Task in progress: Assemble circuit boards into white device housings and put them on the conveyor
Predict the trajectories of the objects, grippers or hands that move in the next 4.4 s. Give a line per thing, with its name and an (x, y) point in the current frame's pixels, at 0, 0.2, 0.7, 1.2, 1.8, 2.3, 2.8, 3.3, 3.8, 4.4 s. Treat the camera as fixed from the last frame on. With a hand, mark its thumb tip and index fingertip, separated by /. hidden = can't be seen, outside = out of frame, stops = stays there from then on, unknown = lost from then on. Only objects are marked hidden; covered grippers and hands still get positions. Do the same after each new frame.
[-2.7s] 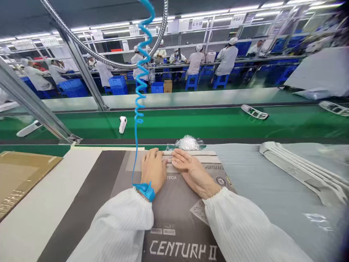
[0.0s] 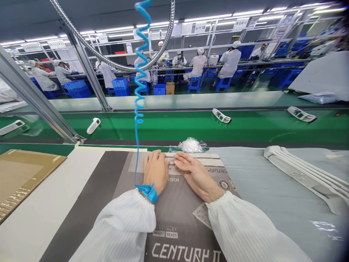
white device housing with circuit board: (221, 116) (221, 116) (221, 116) (204, 115) (203, 124) (162, 145) (167, 152) (146, 146) (148, 146) (157, 145)
white plastic housing cover: hidden hidden hidden hidden hidden hidden hidden hidden (293, 167) (177, 171)
left hand: (167, 161)/(167, 156) (167, 161)/(166, 156) (161, 156)/(164, 155) (161, 156)/(164, 155) (161, 157)/(164, 154) (175, 156)/(169, 146) (176, 154)/(182, 167) (154, 147)/(158, 154) (156, 147)/(160, 155) (154, 141)/(163, 151)
right hand: (176, 162)/(179, 153) (176, 162)/(179, 153) (188, 149)/(187, 143) (207, 123)/(206, 119) (205, 126)/(205, 122) (167, 135)/(170, 143) (185, 144)/(188, 147) (194, 146)/(197, 151) (307, 179)/(307, 184) (185, 160)/(185, 165)

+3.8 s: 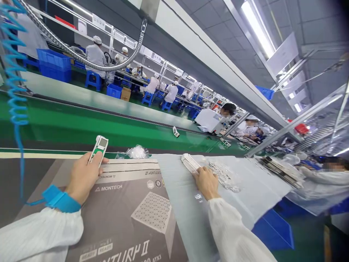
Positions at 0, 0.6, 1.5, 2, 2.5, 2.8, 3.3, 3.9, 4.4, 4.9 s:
white device housing with circuit board: (98, 150) (109, 149) (129, 160) (141, 163) (127, 163) (120, 163) (77, 124) outside stops
white plastic housing cover: (191, 164) (129, 169) (131, 165) (143, 164) (128, 163) (121, 164) (77, 124) outside stops
left hand: (103, 152)/(106, 161) (103, 146)/(110, 157) (119, 169)/(122, 160) (138, 174)/(137, 166) (133, 168)/(129, 155) (131, 169)/(129, 157) (76, 129)/(74, 124) (108, 166)/(109, 159) (104, 165)/(106, 162) (105, 165)/(106, 162)
right hand: (195, 172)/(195, 174) (132, 165)/(131, 169) (131, 167)/(131, 163) (153, 150)/(141, 156) (133, 157)/(127, 159) (133, 155)/(126, 159) (132, 156)/(128, 157) (130, 159)/(127, 157) (126, 163)/(126, 159) (125, 164)/(125, 160)

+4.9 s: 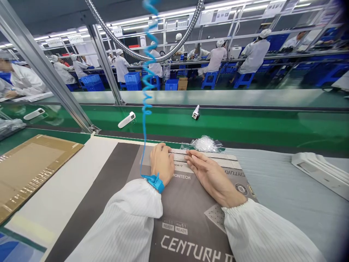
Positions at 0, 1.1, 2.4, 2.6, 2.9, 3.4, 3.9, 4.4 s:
white device housing with circuit board: (196, 112) (196, 112) (175, 109) (175, 109) (205, 124) (194, 155) (167, 147) (180, 146)
right hand: (191, 157)/(190, 152) (191, 156)/(190, 152) (202, 149)/(200, 148) (203, 149)/(200, 148) (208, 144)/(192, 150) (196, 154)/(199, 145) (198, 155)/(197, 159) (271, 161)/(269, 158)

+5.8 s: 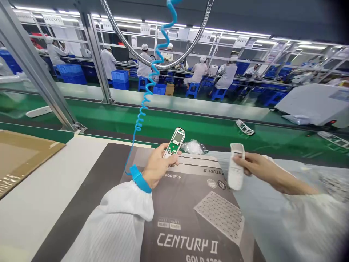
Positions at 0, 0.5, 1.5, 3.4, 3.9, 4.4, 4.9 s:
white device housing with circuit board: hidden (219, 145) (247, 155) (153, 124) (109, 116) stops
white plastic housing cover: (236, 166) (222, 148) (249, 158) (153, 124) (109, 116) stops
left hand: (181, 154)/(177, 148) (183, 158)/(182, 151) (191, 168)/(180, 163) (140, 130)/(140, 124) (154, 141)/(149, 138) (162, 153)/(163, 150) (161, 154)/(160, 151)
right hand: (231, 158)/(238, 166) (186, 153)/(185, 150) (206, 146)/(197, 151) (189, 154)/(184, 151) (189, 154)/(190, 150) (188, 154)/(186, 150) (187, 157)/(185, 154)

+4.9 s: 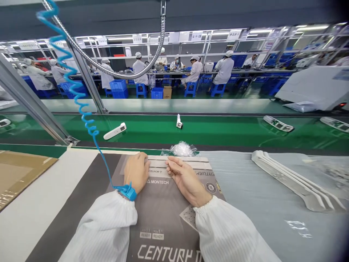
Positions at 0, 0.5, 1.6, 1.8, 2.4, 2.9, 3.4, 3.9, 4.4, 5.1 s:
white device housing with circuit board: (179, 122) (179, 122) (170, 155) (169, 155) (144, 142) (144, 148) (153, 149) (148, 142) (171, 157) (170, 156)
white plastic housing cover: hidden hidden hidden hidden hidden (276, 168) (169, 163) (169, 154) (175, 167) (174, 159)
left hand: (148, 160)/(148, 157) (171, 122)/(167, 120) (168, 162)/(170, 162) (160, 162)/(165, 160) (146, 147)/(148, 147) (149, 147)/(150, 149) (159, 158)/(154, 160) (146, 149)/(146, 141) (166, 166)/(169, 159) (168, 163)/(168, 159)
right hand: (168, 161)/(169, 158) (171, 157)/(170, 156) (171, 156)/(169, 158) (178, 155)/(179, 151) (195, 149)/(196, 148) (285, 178)/(290, 182) (164, 164)/(162, 158) (175, 157)/(174, 151) (178, 155)/(176, 153) (173, 156)/(169, 155)

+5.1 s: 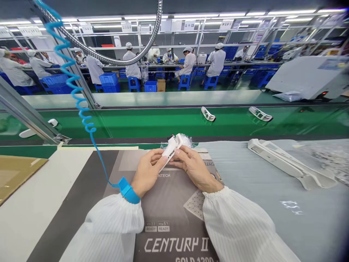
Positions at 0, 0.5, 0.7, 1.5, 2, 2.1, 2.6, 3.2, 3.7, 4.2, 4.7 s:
white device housing with circuit board: (170, 149) (185, 161) (183, 159) (151, 151) (124, 124) (122, 119) (109, 123) stops
white device housing with circuit board: (208, 114) (208, 114) (208, 114) (208, 114) (208, 114) (208, 114) (212, 109) (193, 157) (160, 152) (133, 153) (158, 150)
white plastic housing cover: (173, 153) (186, 164) (184, 162) (151, 151) (124, 124) (122, 119) (109, 123) stops
left hand: (170, 157)/(169, 153) (186, 174)/(179, 162) (182, 170)/(173, 162) (152, 152)/(148, 152) (130, 129)/(128, 125) (139, 123)/(136, 120) (180, 124)/(178, 119) (167, 149)/(166, 147) (164, 160)/(169, 152) (153, 151)/(158, 154) (166, 158)/(167, 152)
right hand: (175, 149)/(170, 148) (197, 140)/(184, 150) (192, 141)/(185, 150) (177, 146)/(172, 148) (178, 146)/(179, 145) (178, 145)/(179, 145) (184, 143)/(176, 145) (172, 153)/(175, 151) (179, 150)/(180, 148) (175, 153)/(174, 156) (177, 149)/(175, 151)

